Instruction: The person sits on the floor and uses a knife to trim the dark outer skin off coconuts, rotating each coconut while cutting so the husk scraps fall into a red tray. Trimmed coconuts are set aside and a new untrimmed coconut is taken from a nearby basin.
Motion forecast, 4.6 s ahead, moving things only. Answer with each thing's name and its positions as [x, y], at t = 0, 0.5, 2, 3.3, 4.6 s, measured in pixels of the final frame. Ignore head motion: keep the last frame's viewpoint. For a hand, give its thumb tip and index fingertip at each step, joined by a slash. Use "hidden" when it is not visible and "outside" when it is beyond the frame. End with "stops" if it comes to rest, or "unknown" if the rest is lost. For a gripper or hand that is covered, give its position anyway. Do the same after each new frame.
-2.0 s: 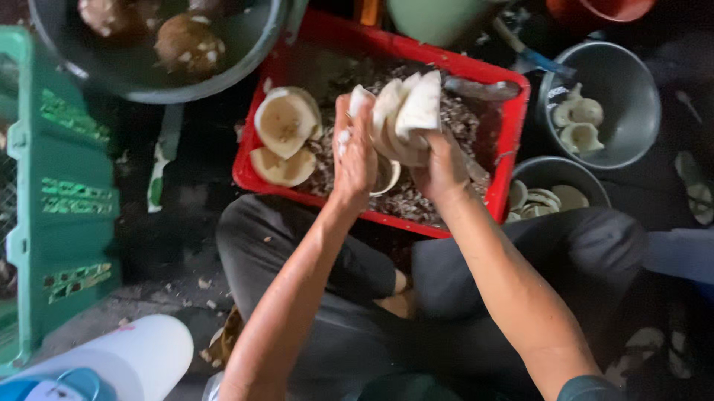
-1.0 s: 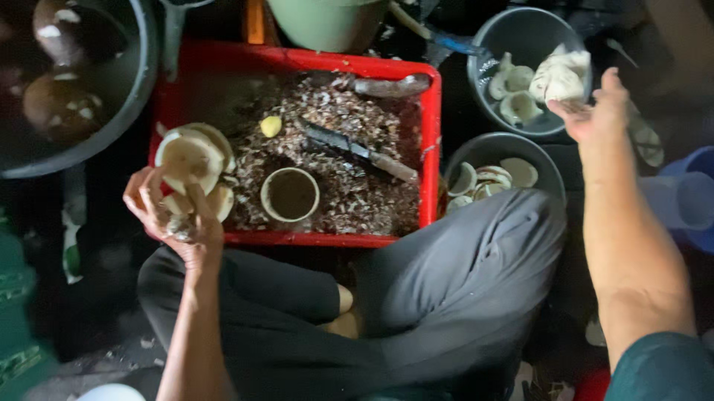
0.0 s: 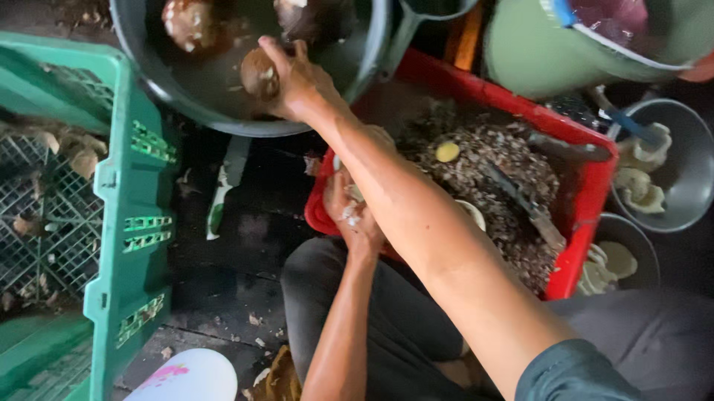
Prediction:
brown coconut: [268, 76] [288, 29] [476, 239] [472, 235] [469, 226]
dark-bladed knife: [522, 203] [522, 203] [522, 203] [520, 206] [503, 263]
left hand: [382, 180]/[363, 169] [367, 174]/[355, 166] [496, 281]/[457, 207] [490, 279]/[451, 202] [487, 268]/[457, 194]
right hand: [259, 107]/[265, 34] outside/[294, 19] [503, 257]/[503, 205] [527, 231]/[541, 215] [531, 274]/[546, 260]

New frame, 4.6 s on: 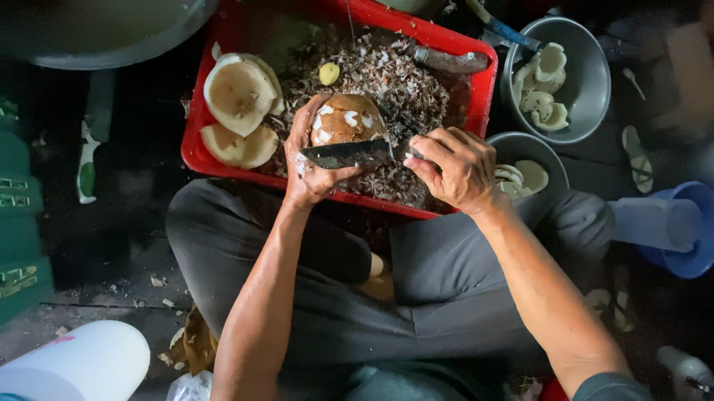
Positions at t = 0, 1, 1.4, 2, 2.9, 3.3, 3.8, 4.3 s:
dark-bladed knife: [374, 151] [453, 93] [396, 131] [387, 138] [402, 135] [411, 117] [362, 135] [440, 99]
left hand: [366, 164]/[327, 96] [369, 163]/[326, 99] [368, 166]/[330, 100] [370, 162]/[330, 99] [365, 171]/[331, 102] [358, 174]/[314, 102] [364, 171]/[328, 100] [364, 167]/[319, 101]
right hand: [406, 161]/[415, 144] [458, 109]/[458, 111] [425, 144]/[430, 138] [422, 141]/[428, 131] [433, 145]/[440, 139] [432, 139]/[440, 137] [394, 141]/[406, 127] [457, 122]/[461, 122]

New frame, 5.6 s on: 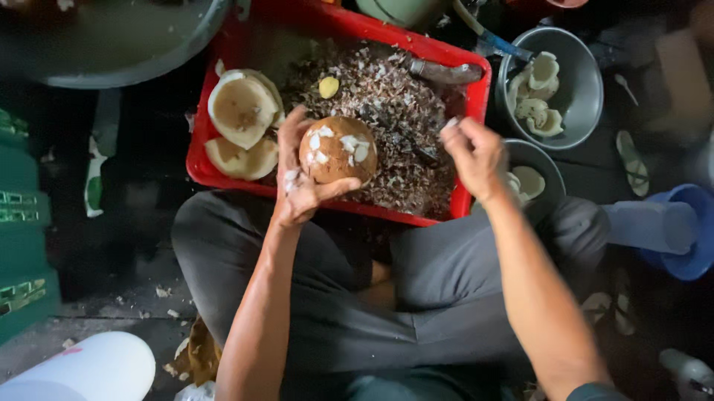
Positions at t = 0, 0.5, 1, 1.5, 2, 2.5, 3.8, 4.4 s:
dark-bladed knife: [437, 116] [389, 155] [366, 171] [377, 149] [409, 129] [359, 175] [360, 169] [381, 148]
left hand: [360, 187]/[302, 111] [364, 184]/[312, 119] [359, 192]/[321, 128] [363, 189]/[323, 123] [366, 195]/[319, 119] [362, 183]/[324, 119] [358, 168]/[322, 116] [372, 174]/[330, 114]
right hand: [449, 131]/[455, 140] [411, 171]/[419, 167] [394, 169]/[406, 157] [403, 160]/[413, 154] [434, 144]/[444, 148] [392, 186]/[406, 169] [394, 177]/[407, 167] [413, 151]/[424, 143]

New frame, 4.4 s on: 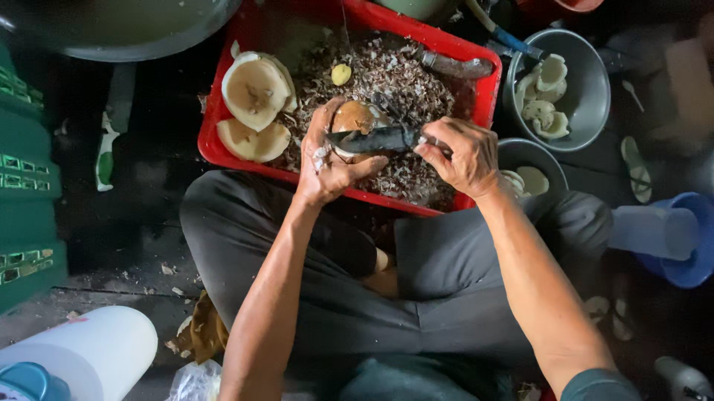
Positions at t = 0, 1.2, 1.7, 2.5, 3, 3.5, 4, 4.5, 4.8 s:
brown coconut: [357, 130] [358, 130] [354, 134] [352, 136] stops
dark-bladed knife: [390, 138] [397, 133] [428, 106] [373, 162] [474, 83] [389, 153] [423, 124] [449, 97] [413, 121]
left hand: [381, 163]/[342, 102] [383, 161]/[342, 99] [378, 170]/[327, 105] [368, 169]/[329, 103] [373, 173]/[332, 108] [371, 172]/[332, 106] [374, 174]/[333, 106] [374, 182]/[335, 111] [369, 187]/[324, 107]
right hand: [422, 143]/[433, 135] [421, 142]/[431, 134] [454, 130]/[467, 141] [404, 174]/[418, 161] [497, 104]/[503, 113] [416, 159]/[423, 149] [438, 135]/[448, 152] [462, 125]/[459, 139] [433, 149]/[442, 160]

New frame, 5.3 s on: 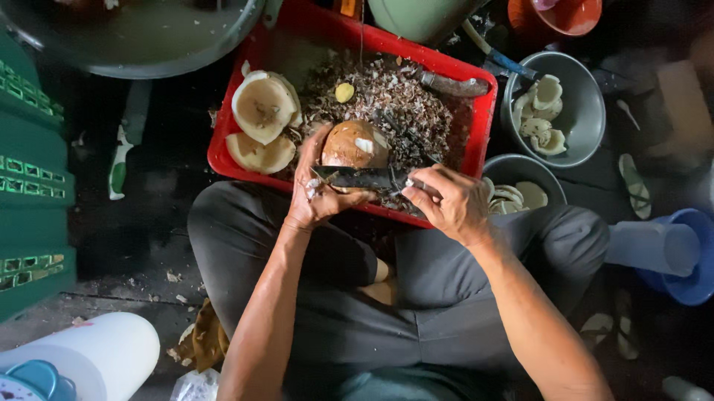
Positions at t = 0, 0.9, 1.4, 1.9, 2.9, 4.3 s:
dark-bladed knife: [379, 178] [373, 181] [373, 178] [420, 121] [380, 170] [378, 169]
left hand: [372, 197]/[327, 123] [357, 189]/[340, 124] [363, 189]/[341, 123] [371, 190]/[348, 130] [381, 184]/[347, 124] [380, 192]/[348, 127]
right hand: [407, 190]/[415, 178] [400, 194]/[413, 185] [401, 190]/[415, 176] [434, 136]/[440, 138] [408, 177]/[426, 165] [407, 185]/[418, 182]

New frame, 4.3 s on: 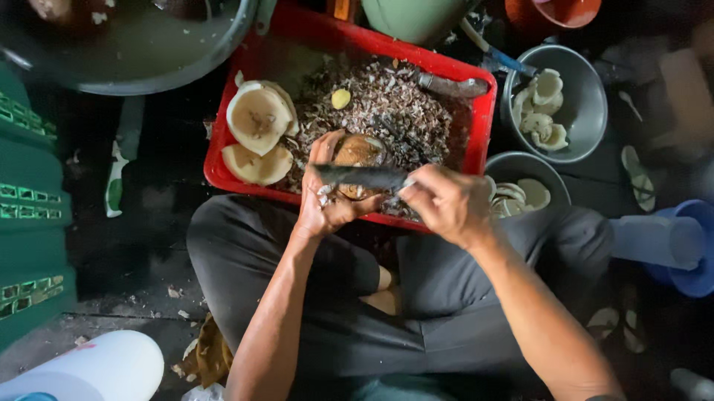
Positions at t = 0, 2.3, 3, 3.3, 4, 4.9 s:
dark-bladed knife: [377, 177] [420, 127] [406, 161] [415, 128] [370, 182] [455, 114]
left hand: [380, 199]/[345, 134] [375, 218]/[324, 125] [381, 204]/[340, 132] [377, 197]/[342, 130] [369, 193]/[340, 132] [369, 198]/[335, 137]
right hand: [407, 191]/[419, 188] outside [411, 193]/[410, 179] [439, 176]/[445, 166] [406, 197]/[415, 185] [471, 143]/[470, 152]

